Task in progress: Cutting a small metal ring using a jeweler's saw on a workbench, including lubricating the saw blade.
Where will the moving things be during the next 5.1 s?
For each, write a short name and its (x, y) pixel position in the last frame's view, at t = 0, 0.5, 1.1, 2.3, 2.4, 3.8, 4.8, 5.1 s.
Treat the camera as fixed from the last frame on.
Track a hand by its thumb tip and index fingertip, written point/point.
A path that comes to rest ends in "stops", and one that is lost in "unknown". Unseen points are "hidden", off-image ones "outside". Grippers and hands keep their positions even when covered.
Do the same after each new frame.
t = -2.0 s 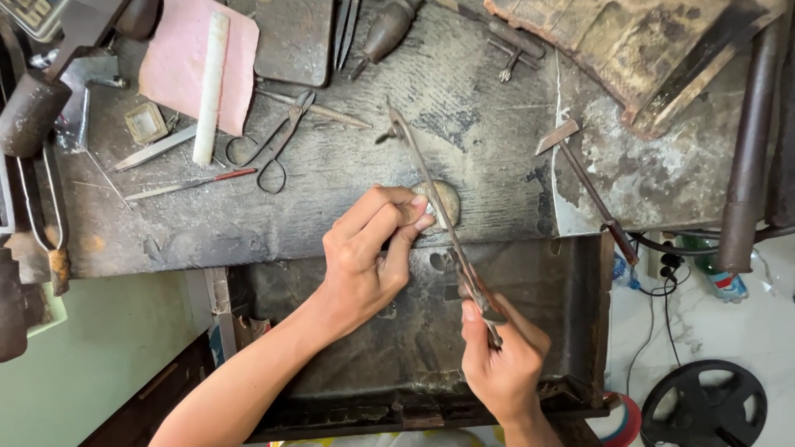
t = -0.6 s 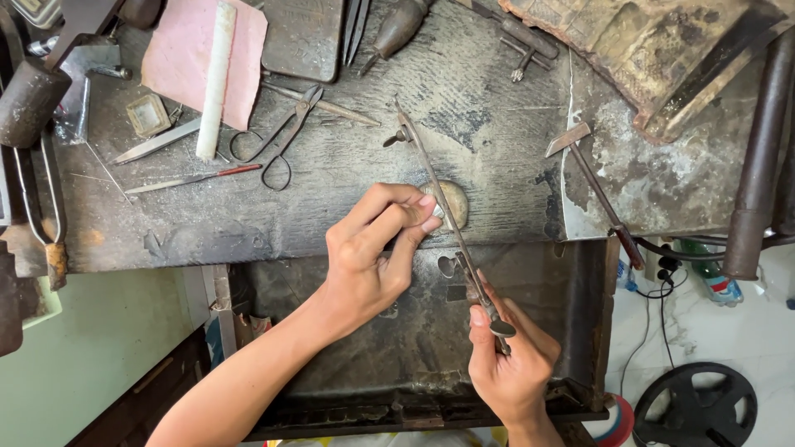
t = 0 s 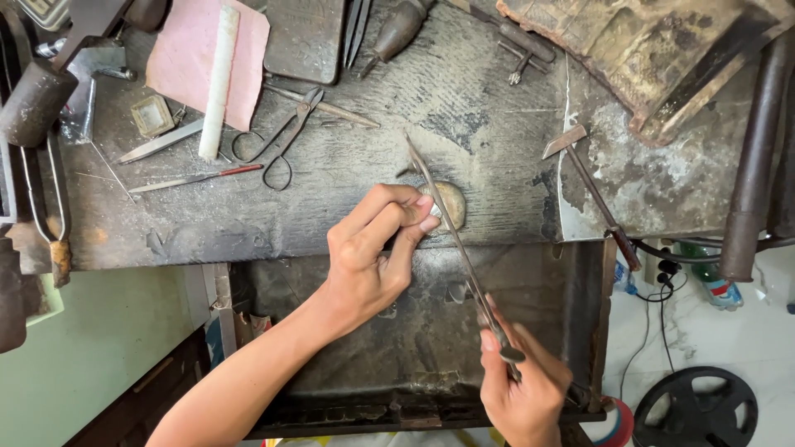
jeweler's saw: (467, 263) (456, 238) (470, 267) (466, 266) (466, 263) (456, 241) (458, 244) (466, 259)
left hand: (429, 214)/(420, 224) (431, 215)/(421, 226) (430, 215)/(420, 226) (433, 214)/(424, 219) (433, 216)/(428, 211) (430, 216)/(425, 222) (431, 217)/(422, 227) (431, 217)/(422, 229)
right hand: (486, 335)/(488, 306) (474, 311)/(477, 286) (489, 337)/(487, 319) (483, 332)/(490, 304) (483, 329)/(489, 301) (476, 313)/(481, 286) (477, 316)/(480, 287) (484, 326)/(485, 299)

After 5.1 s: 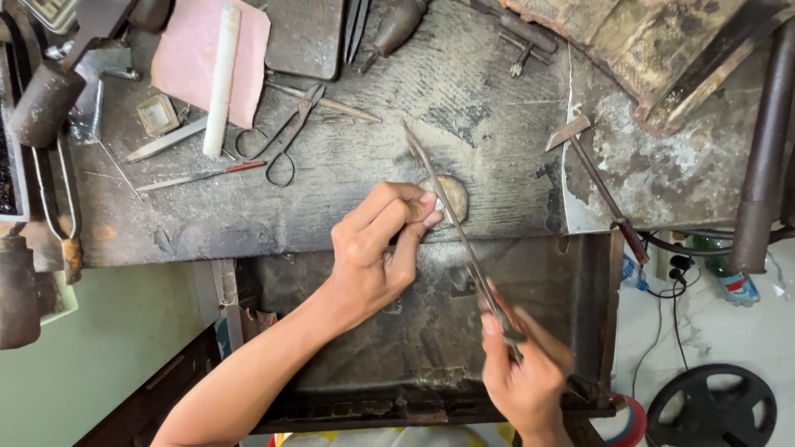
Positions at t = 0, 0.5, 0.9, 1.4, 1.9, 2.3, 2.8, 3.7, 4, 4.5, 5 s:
left hand: (431, 210)/(423, 222) (430, 211)/(423, 219) (430, 209)/(422, 223) (433, 209)/(419, 222) (434, 209)/(430, 209) (430, 209)/(435, 207) (432, 208)/(433, 210) stops
right hand: (487, 320)/(489, 293) (485, 324)/(489, 295) (493, 333)/(493, 310) (488, 328)/(494, 299) (486, 316)/(489, 292) (483, 316)/(489, 291) (480, 316)/(486, 290) (486, 327)/(490, 299) (482, 325)/(480, 312) (483, 333)/(482, 310) (482, 328)/(481, 303)

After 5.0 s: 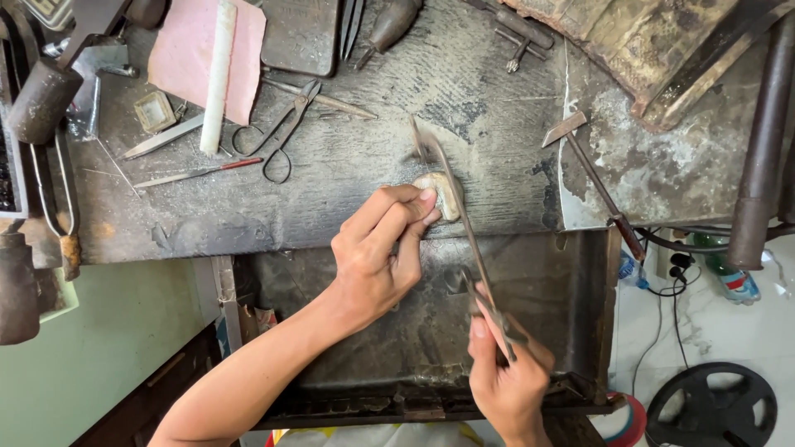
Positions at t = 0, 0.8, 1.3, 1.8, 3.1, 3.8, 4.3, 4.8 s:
jeweler's saw: (470, 251) (480, 268) (541, 254) (544, 251) (547, 249) (430, 278) (432, 276) (505, 253)
small silver ring: (436, 202) (433, 203) (430, 202) (423, 206) (380, 190) stops
white wax candle stick: (219, 77) (219, 77) (219, 77) (219, 77) (215, 77) (373, 264) (320, 208) (246, 60)
left hand: (427, 206)/(429, 212) (430, 206)/(429, 210) (425, 212)/(419, 192) (422, 217)/(416, 198) (228, 104)/(208, 97) (351, 287)/(385, 250) (299, 227)/(320, 180) (219, 136)/(237, 112)
right hand: (479, 326)/(478, 301) (493, 341)/(493, 316) (520, 326)/(526, 299) (520, 321)/(531, 295) (515, 325)/(529, 298) (446, 350)/(452, 322) (446, 352)/(453, 325) (487, 337)/(495, 317)

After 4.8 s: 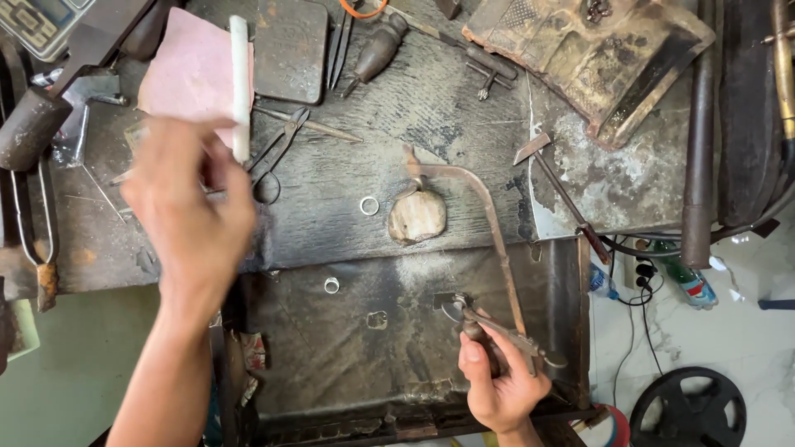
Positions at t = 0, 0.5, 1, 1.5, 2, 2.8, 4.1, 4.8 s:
jeweler's saw: (487, 263) (503, 256) (490, 241) (456, 242) stops
small silver ring: (369, 206) (367, 202) (425, 215) (422, 217) stops
left hand: (214, 156)/(233, 133) (358, 223)/(386, 197) (424, 225)/(421, 214) (415, 223)/(422, 217) (416, 223)/(420, 217) (414, 217)/(415, 220) (413, 216)/(405, 234) (418, 218)/(408, 230)
right hand: (475, 345)/(480, 325) (482, 343)/(488, 321) (478, 333)/(482, 308) (468, 323)/(466, 301) stops

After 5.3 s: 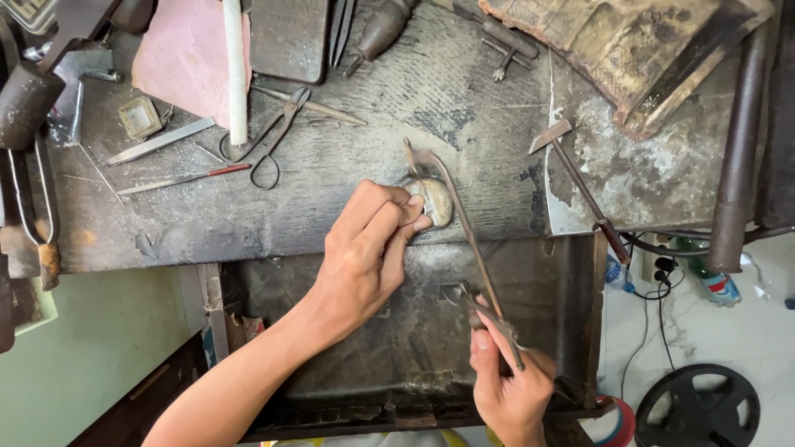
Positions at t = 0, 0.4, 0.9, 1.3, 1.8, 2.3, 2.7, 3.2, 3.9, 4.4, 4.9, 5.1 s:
jeweler's saw: (472, 257) (465, 245) (472, 255) (472, 255) (468, 243) (467, 243) (467, 242) (470, 248) (472, 244) (477, 255) (470, 242) (471, 241)
right hand: (483, 337)/(480, 312) (474, 323)/(473, 298) (483, 333)/(480, 309) (482, 332)/(479, 309) (478, 325)/(476, 300) (479, 323)/(477, 298) (478, 323)/(477, 296) (484, 328)/(482, 304) (485, 323)/(479, 300) (496, 335)/(494, 307) (489, 323)/(485, 293) (489, 323)/(485, 294)

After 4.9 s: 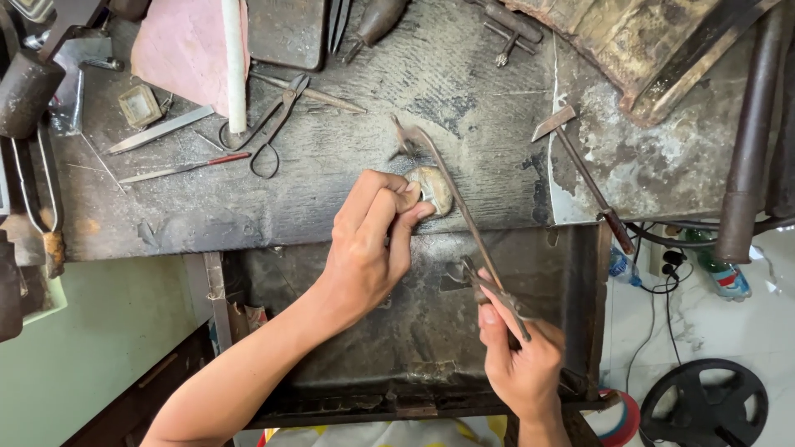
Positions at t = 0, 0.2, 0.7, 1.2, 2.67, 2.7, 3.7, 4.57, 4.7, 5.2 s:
jeweler's saw: (470, 232) (470, 231) (476, 240) (464, 227) (569, 207) stops
small silver ring: (422, 197) (421, 196) (420, 197) (422, 197) (403, 208) stops
left hand: (424, 201)/(402, 219) (423, 201)/(403, 218) (421, 202)/(399, 219) (421, 200)/(400, 220) (414, 222)/(394, 216) (415, 222)/(394, 216) (420, 229)/(390, 199) (416, 223)/(405, 207) stops
right hand: (488, 313)/(485, 283) (488, 313)/(484, 284) (496, 320)/(491, 293) (481, 311)/(477, 286) (522, 274)/(542, 242) stops

